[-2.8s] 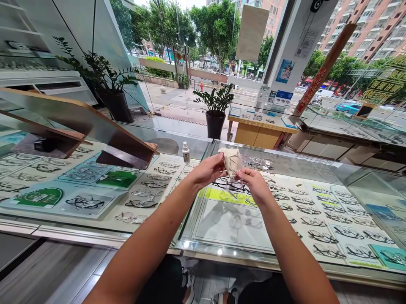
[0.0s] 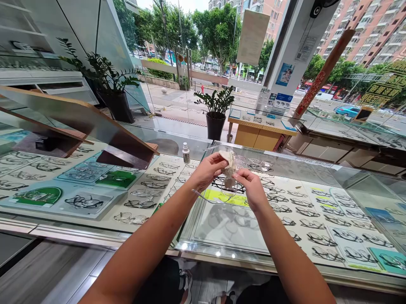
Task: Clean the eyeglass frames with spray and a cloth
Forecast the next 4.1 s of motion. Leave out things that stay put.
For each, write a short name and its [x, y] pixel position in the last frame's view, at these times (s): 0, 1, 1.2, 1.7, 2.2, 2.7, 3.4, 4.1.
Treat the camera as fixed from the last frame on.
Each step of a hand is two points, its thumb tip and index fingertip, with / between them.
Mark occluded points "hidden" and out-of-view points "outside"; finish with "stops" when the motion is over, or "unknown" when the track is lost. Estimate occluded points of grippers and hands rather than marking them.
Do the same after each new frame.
beige cleaning cloth: [228, 165] [231, 167] [230, 168] [230, 168] [229, 170] [227, 168] [229, 168] [225, 189]
clear-framed eyeglasses: [230, 170] [229, 174] [227, 176] [231, 177] [230, 180] [225, 181] [234, 170] [228, 168]
left hand: [231, 162]/[228, 159] [234, 177]/[235, 169] [234, 179]/[233, 173] [233, 173]/[231, 171] [233, 165]/[229, 171] [233, 161]/[229, 169] [227, 159]/[229, 162] [219, 167]/[227, 179]
right hand: [234, 175]/[236, 180] [228, 181]/[231, 183] [225, 183]/[227, 182] [231, 180]/[233, 182] [230, 180]/[231, 182] [227, 180]/[228, 181] [239, 174]/[239, 177] [240, 180]/[245, 190]

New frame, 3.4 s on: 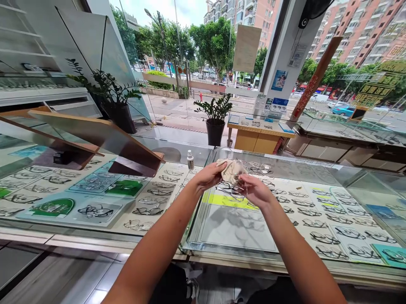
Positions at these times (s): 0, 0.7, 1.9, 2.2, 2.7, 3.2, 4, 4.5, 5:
beige cleaning cloth: [231, 171] [228, 191] [235, 178] [234, 176] [235, 175] [236, 179] [238, 176] [213, 161] [197, 155]
clear-framed eyeglasses: [236, 173] [231, 172] [241, 163] [238, 160] [238, 159] [238, 161] [241, 159] [253, 156] [255, 156]
left hand: [228, 164]/[231, 167] [222, 171]/[230, 182] [240, 180]/[239, 176] [238, 169]/[240, 170] [238, 175]/[239, 171] [237, 168]/[236, 172] [239, 168]/[235, 172] [212, 149]/[209, 153] [205, 153]/[199, 152]
right hand: [240, 177]/[240, 180] [241, 181]/[246, 190] [239, 166]/[236, 167] [238, 165]/[234, 166] [242, 163]/[238, 165] [239, 164]/[238, 168] [243, 162]/[240, 165] [256, 158]/[253, 158] [259, 157]/[255, 158]

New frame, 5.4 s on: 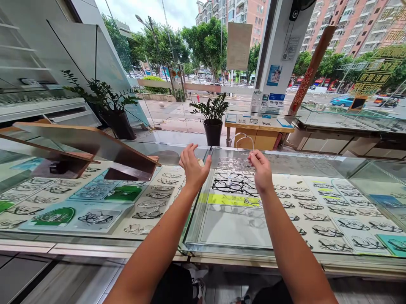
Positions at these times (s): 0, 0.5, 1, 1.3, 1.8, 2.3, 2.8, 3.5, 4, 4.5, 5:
clear-framed eyeglasses: [244, 153] [230, 163] [227, 156] [233, 129] [237, 119] [238, 119] stops
left hand: [208, 157]/[198, 146] [232, 172]/[224, 153] [222, 162]/[209, 149] [226, 140]/[209, 124] [225, 130]/[211, 107] [226, 132]/[215, 105] [229, 132]/[217, 106] [232, 134]/[218, 109] [233, 135]/[217, 110] [235, 134]/[219, 109] [230, 132]/[218, 106]
right hand: [251, 154]/[249, 160] [240, 164]/[239, 169] [233, 168]/[245, 148] [244, 142]/[256, 124] [252, 134]/[266, 109] [252, 135]/[265, 108] [256, 133]/[269, 107] [258, 135]/[268, 109] [258, 135]/[265, 114] [257, 135]/[264, 118] [256, 134]/[267, 112]

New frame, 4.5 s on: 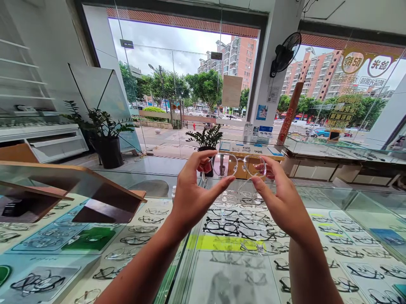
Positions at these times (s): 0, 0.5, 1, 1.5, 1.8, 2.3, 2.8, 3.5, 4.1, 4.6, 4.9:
clear-framed eyeglasses: [239, 165] [240, 163] [244, 163] [242, 165] [241, 165] [244, 182] [251, 191] [245, 191] [243, 175] [238, 175] [236, 168]
left hand: [233, 177]/[218, 154] [228, 175]/[217, 150] [231, 176]/[218, 149] [232, 175]/[219, 153] [231, 174]/[219, 153] [235, 188]/[241, 164] [233, 194]/[244, 167] [229, 198]/[241, 168] [228, 170]/[227, 159] [211, 153]/[229, 155] [225, 162]/[227, 160]
right hand: [254, 178]/[258, 159] [253, 177]/[261, 156] [255, 177]/[264, 154] [253, 178]/[261, 159] [251, 179]/[260, 161] [253, 180]/[250, 180] [249, 190]/[250, 196] [243, 199]/[246, 202] [245, 176]/[245, 176] [241, 175]/[243, 177] [240, 173]/[240, 174]

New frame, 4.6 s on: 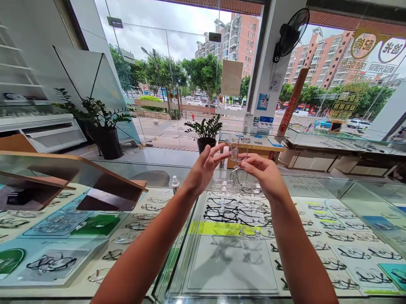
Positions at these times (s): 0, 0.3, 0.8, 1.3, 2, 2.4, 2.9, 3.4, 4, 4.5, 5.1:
clear-framed eyeglasses: [237, 164] [234, 157] [231, 162] [224, 205] [228, 222] [219, 229] stops
black-framed eyeglasses: [222, 214] [222, 214] [222, 214] [222, 214] [222, 214] [222, 214] [225, 212] [223, 200] [234, 165] [232, 164] [239, 161]
left hand: [209, 143]/[228, 145] [224, 152]/[226, 150] [237, 166]/[232, 166] [225, 203]/[224, 203] [220, 228]/[225, 222] [221, 219]/[223, 214] [220, 212]/[223, 212] [221, 200]/[220, 201] [230, 172]/[225, 173] [233, 172]/[228, 172] [233, 172]/[230, 173]
right hand: [241, 165]/[242, 167] [239, 163]/[239, 164] [231, 169]/[228, 167] [251, 159]/[271, 182] [250, 159]/[269, 185] [254, 157]/[270, 184] [282, 152]/[275, 183] [289, 144]/[284, 169] [245, 176]/[253, 166] [238, 175]/[248, 167] [238, 173]/[248, 167]

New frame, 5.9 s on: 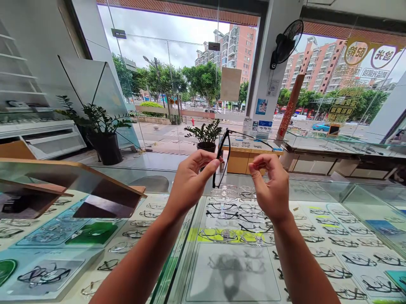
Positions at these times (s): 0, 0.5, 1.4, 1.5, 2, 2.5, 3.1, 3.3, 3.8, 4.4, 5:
black-framed eyeglasses: [223, 157] [232, 161] [215, 153] [220, 154] [232, 159] [234, 162] [246, 159] [246, 159] [246, 158] [210, 185] [203, 187]
small spray bottle: [176, 191] [176, 191] [176, 191] [176, 191] [176, 191] [176, 191] [176, 191] [176, 191] [177, 192] [180, 195] [184, 196]
left hand: [220, 161]/[218, 162] [231, 168]/[227, 167] [215, 156]/[212, 154] [218, 159]/[217, 157] [232, 168]/[230, 167] [232, 171]/[231, 171] [166, 173]/[171, 180] [181, 182]/[172, 179] unknown
right hand: [251, 166]/[253, 166] [232, 172]/[235, 171] [243, 176]/[252, 172] [240, 176]/[247, 174] [238, 170]/[237, 169] [231, 176]/[230, 166] [240, 173]/[241, 167] [242, 171]/[241, 164] [241, 169]/[238, 162] [208, 187]/[203, 188] [205, 190]/[199, 191]

